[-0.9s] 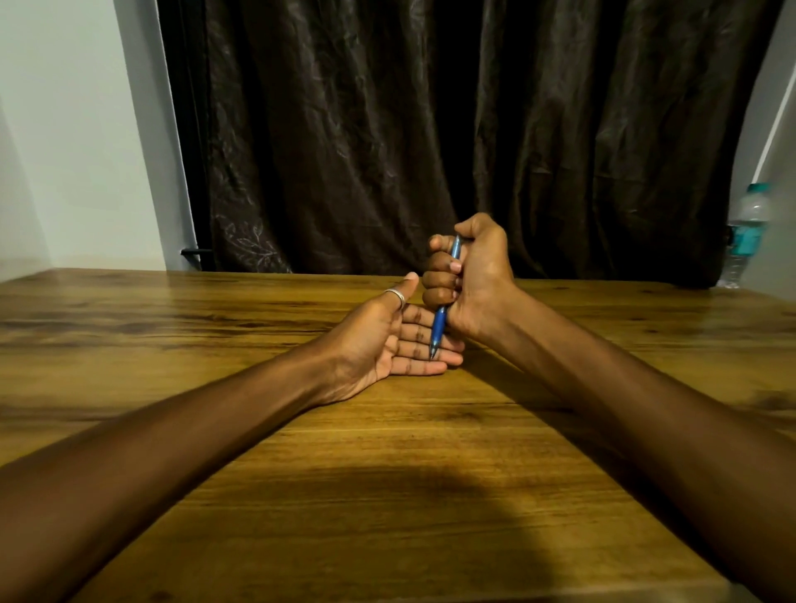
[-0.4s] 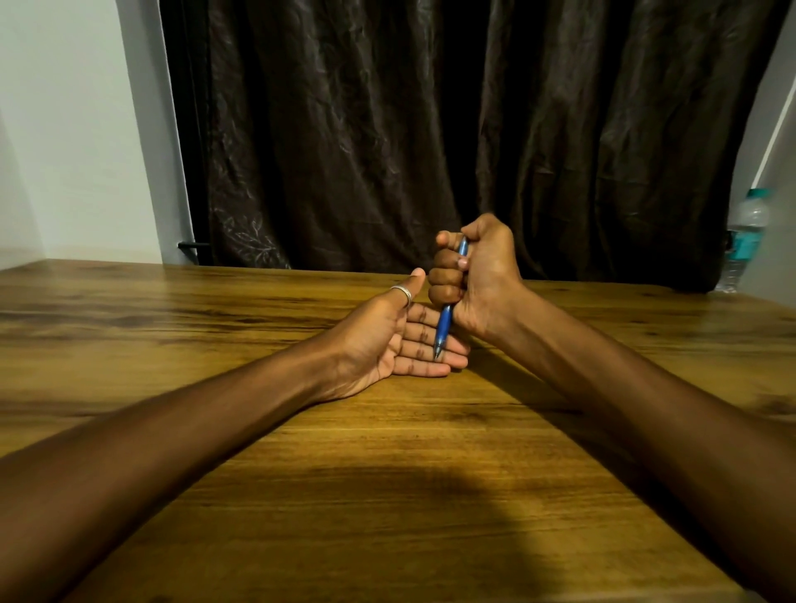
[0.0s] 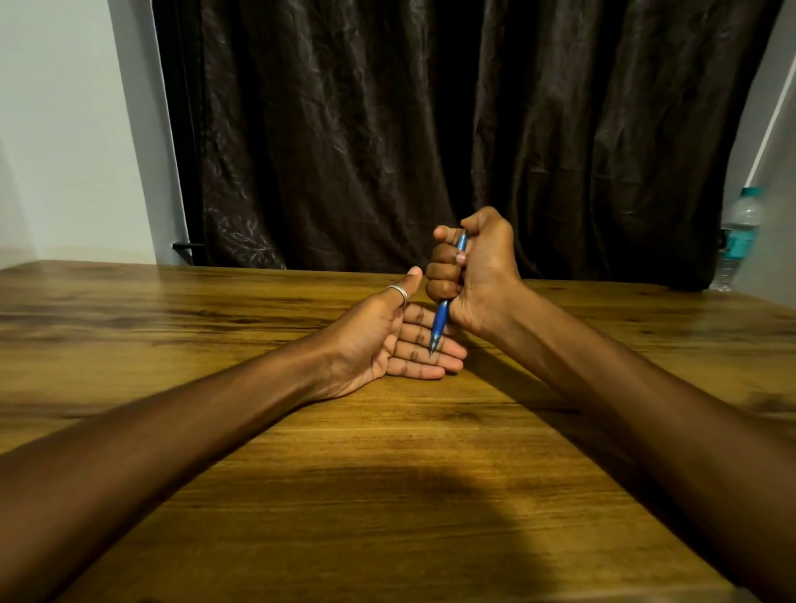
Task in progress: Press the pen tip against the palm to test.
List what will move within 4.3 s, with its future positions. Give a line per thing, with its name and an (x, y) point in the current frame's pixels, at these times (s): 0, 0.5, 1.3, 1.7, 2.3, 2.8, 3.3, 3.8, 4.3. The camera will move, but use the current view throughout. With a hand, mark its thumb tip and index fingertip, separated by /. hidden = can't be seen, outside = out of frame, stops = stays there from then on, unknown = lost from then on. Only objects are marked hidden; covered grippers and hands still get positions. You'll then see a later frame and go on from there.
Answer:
left hand: (417, 269)/(453, 335) (419, 269)/(454, 334) (426, 273)/(457, 334) (433, 285)/(460, 332) (443, 373)/(468, 331) (441, 378)/(468, 326) (443, 376)/(469, 328) (449, 365)/(469, 329) (457, 342)/(466, 330)

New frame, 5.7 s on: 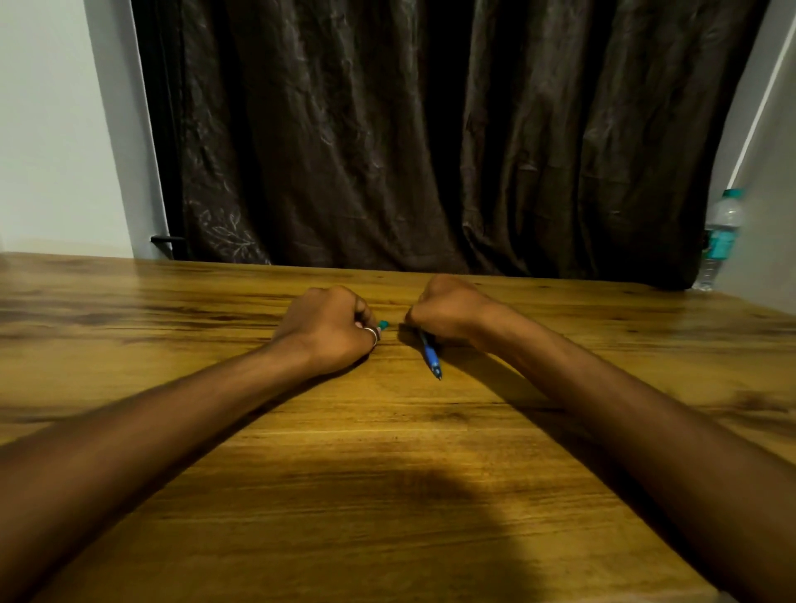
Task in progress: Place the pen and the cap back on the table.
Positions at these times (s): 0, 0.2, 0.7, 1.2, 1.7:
white and teal pen cap: (379, 327) (385, 328) (383, 345) (394, 346) (394, 345)
left hand: (377, 324)/(379, 325) (386, 327)/(384, 326) (388, 324)/(393, 319) (400, 328)/(399, 328) (397, 315)/(384, 301)
right hand: (408, 317)/(417, 327) (409, 326)/(422, 332) (409, 333)/(422, 338) (409, 326)/(420, 333) (395, 304)/(419, 332)

